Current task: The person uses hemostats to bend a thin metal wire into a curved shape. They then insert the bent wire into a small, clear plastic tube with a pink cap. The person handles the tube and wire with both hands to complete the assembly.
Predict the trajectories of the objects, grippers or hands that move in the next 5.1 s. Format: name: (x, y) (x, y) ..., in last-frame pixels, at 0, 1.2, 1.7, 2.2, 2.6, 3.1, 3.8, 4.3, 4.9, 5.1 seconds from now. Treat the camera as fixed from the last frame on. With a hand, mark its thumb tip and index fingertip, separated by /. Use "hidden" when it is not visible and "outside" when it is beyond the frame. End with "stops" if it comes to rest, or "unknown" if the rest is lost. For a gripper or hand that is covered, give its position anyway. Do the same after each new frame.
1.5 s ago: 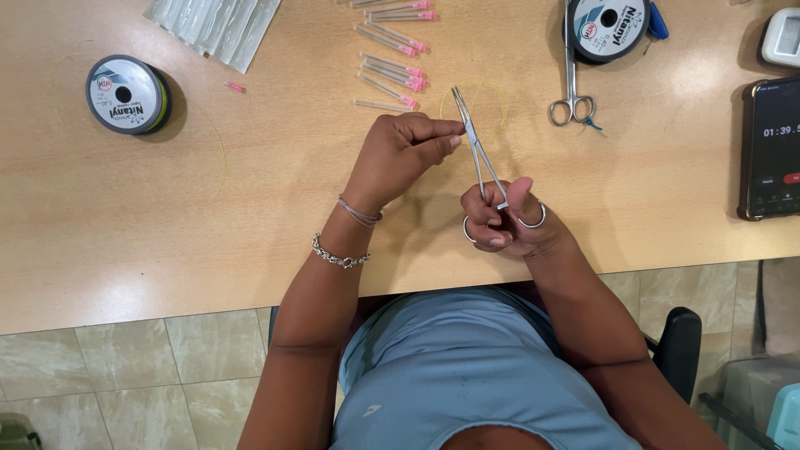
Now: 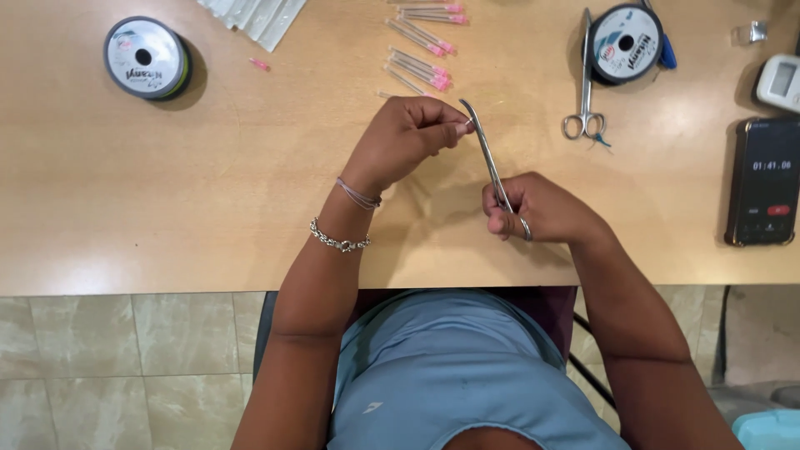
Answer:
thin metal needle with yellow thread: (471, 121) (460, 114) (460, 114) (459, 115) (466, 116) (449, 86) (455, 91) stops
left hand: (463, 130)/(469, 125) (451, 123)/(454, 127) (453, 123)/(455, 126) (453, 124)/(454, 130) (455, 125)/(462, 121) (443, 100)/(446, 91) (450, 103)/(453, 95) (453, 108)/(456, 98) stops
right hand: (483, 228)/(499, 224) (472, 216)/(505, 213) (472, 217)/(508, 213) (474, 217)/(507, 214) (485, 218)/(504, 208) (484, 224)/(507, 212) (481, 218)/(504, 211) (472, 216)/(506, 215) stops

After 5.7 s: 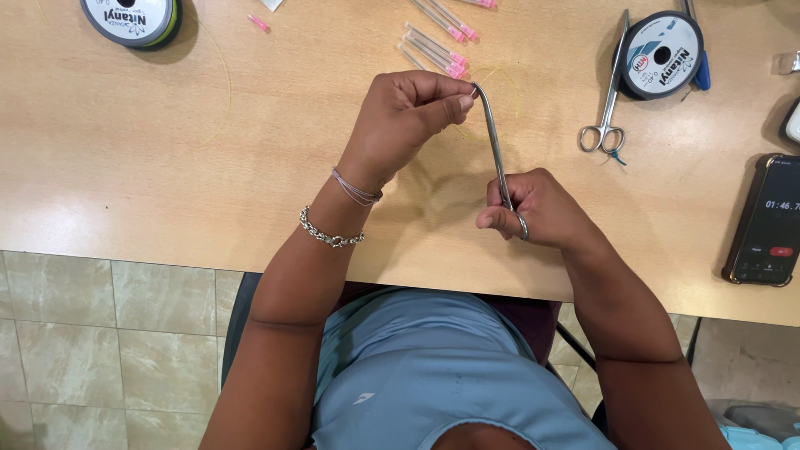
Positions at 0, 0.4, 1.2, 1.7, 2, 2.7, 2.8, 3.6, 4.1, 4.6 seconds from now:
curved steel hemostat: (498, 161) (498, 163) (508, 171) (590, 191) (558, 217) (622, 185) stops
thin metal needle with yellow thread: (474, 91) (474, 93) (482, 98) (457, 86) (465, 84) (480, 78) (483, 84) (489, 100) (482, 109) (486, 109)
left hand: (469, 103)/(473, 99) (470, 104)/(474, 100) (467, 107)/(481, 96) (444, 82)/(461, 80) (245, 2)/outside (462, 83)/(475, 71) (465, 86)/(471, 66) (474, 108)/(474, 115) (478, 112)/(483, 112) (479, 115)/(488, 116)
right hand: (473, 219)/(507, 224) (479, 221)/(504, 225) (476, 248)/(491, 215) (569, 233)/(596, 217) (542, 274)/(585, 221) (573, 118)/(588, 101) (521, 92)/(535, 58) (506, 88)/(512, 91) (481, 114)/(488, 94) (497, 101)/(499, 101)

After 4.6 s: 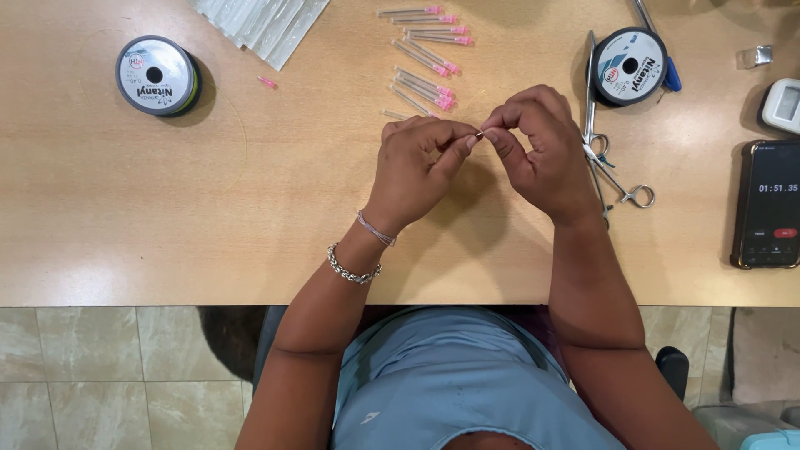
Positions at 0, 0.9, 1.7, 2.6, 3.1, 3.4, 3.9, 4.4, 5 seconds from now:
thin metal needle with yellow thread: (479, 134) (491, 137) (453, 139) (464, 149) (468, 136) (513, 111) (470, 135) (494, 115) (495, 118)
left hand: (473, 139)/(481, 139) (479, 156)/(487, 151) (437, 113)/(443, 85) (448, 113)/(451, 66) (461, 111)/(461, 64) (480, 147)/(509, 111) (460, 114)/(459, 64) (480, 134)/(485, 84) (482, 138)/(497, 118)
right hand: (488, 126)/(489, 126) (497, 124)/(497, 126) (460, 144)/(462, 142) (471, 147)/(468, 158) (477, 136)/(475, 137) (520, 103)/(518, 106) (485, 130)/(485, 143) (506, 110)/(502, 112) (502, 124)/(502, 123)

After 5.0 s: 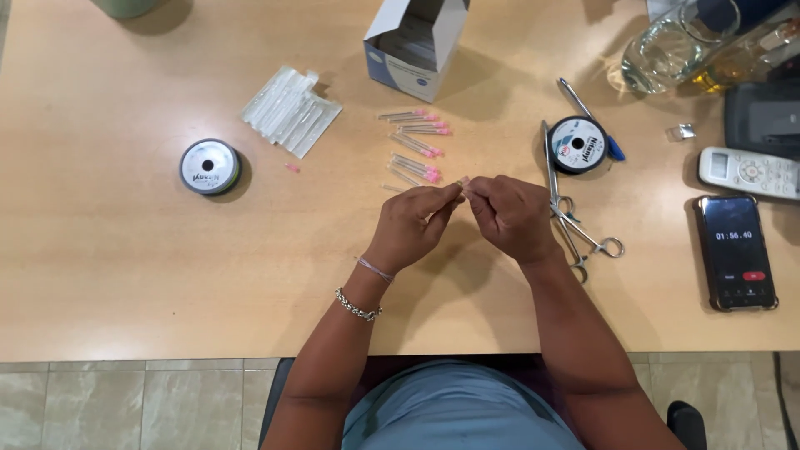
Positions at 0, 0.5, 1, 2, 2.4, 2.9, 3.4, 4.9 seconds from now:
thin metal needle with yellow thread: (464, 185) (476, 185) (454, 189) (458, 200) (453, 204) (456, 194) (445, 192) (461, 182)
left hand: (457, 201)/(465, 185) (446, 198)/(455, 184) (450, 189)/(454, 180) (452, 207)/(456, 206) (445, 209)/(442, 183) (449, 200)/(448, 192) (447, 207)/(448, 188) (411, 204)/(410, 195)
right hand: (469, 188)/(470, 188) (475, 181)/(478, 184) (461, 190)/(461, 194) (459, 202)/(461, 194) (456, 198)/(458, 198) (465, 183)/(464, 185) (438, 221)/(443, 192) (469, 176)/(468, 177)

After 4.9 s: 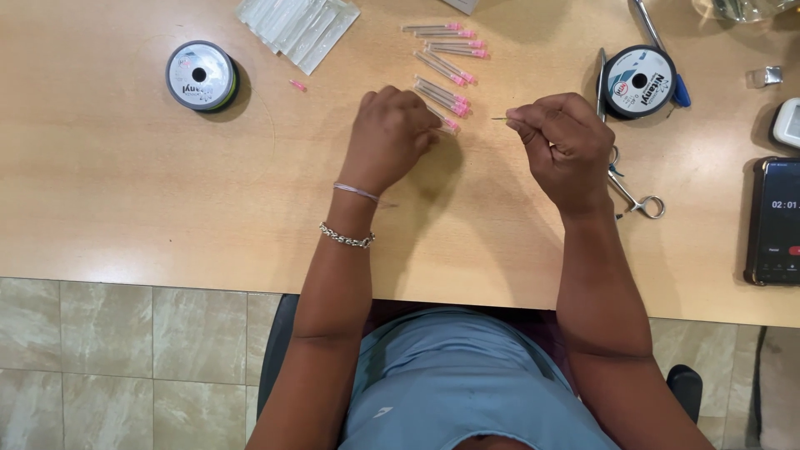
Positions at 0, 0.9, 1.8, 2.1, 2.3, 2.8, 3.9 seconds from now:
thin metal needle with yellow thread: (501, 119) (482, 129) (482, 132) (486, 140) (489, 143) (480, 143) (482, 145)
clear plastic needle sheath: (431, 112) (465, 130) (470, 133) (476, 140) stops
left hand: (435, 141)/(435, 129) (463, 132)/(466, 129) (472, 134)/(482, 131) (473, 145)/(486, 138) (482, 149)/(486, 138) (470, 151)/(471, 150) (470, 151)/(479, 139)
right hand: (513, 111)/(511, 113) (497, 121)/(495, 123) (488, 130)/(490, 122) (480, 142)/(486, 118) (481, 143)/(485, 120) (486, 148)/(489, 133) (492, 140)/(492, 141)

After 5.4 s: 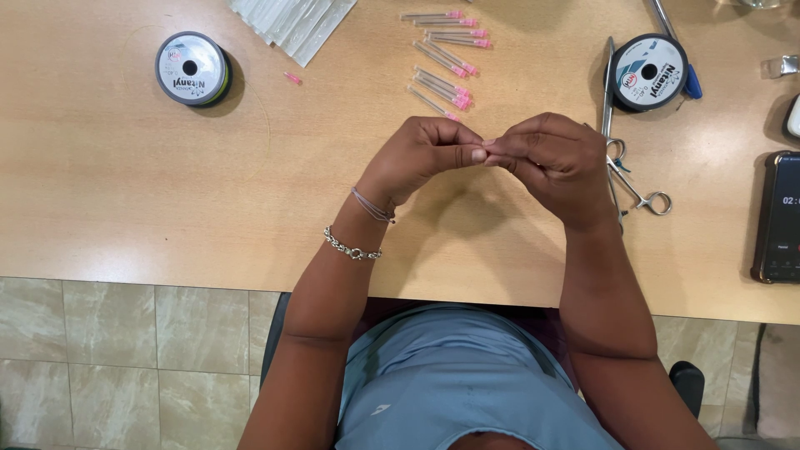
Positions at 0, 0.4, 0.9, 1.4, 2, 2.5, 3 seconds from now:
thin metal needle with yellow thread: (486, 146) (491, 138) (483, 127) (476, 125) (315, 79) (311, 105) (311, 105)
clear plastic needle sheath: (482, 148) (486, 141) (479, 133) (474, 128) (314, 82) (310, 107) (310, 107)
hypodermic needle with pink hub: (431, 104) (431, 104) (431, 104) (431, 104) (431, 104) (457, 125) (516, 73)
left hand: (489, 156)/(491, 148) (481, 144)/(495, 134) (481, 137)/(495, 123) (476, 129)/(487, 123) (315, 93)/(313, 75) (458, 120)/(455, 124) (411, 100)/(411, 106)
right hand: (484, 149)/(488, 148) (494, 134)/(506, 120) (488, 128)/(495, 123) (487, 127)/(487, 117) (472, 125)/(471, 118) (473, 126)/(470, 120) (550, 80)/(554, 73)

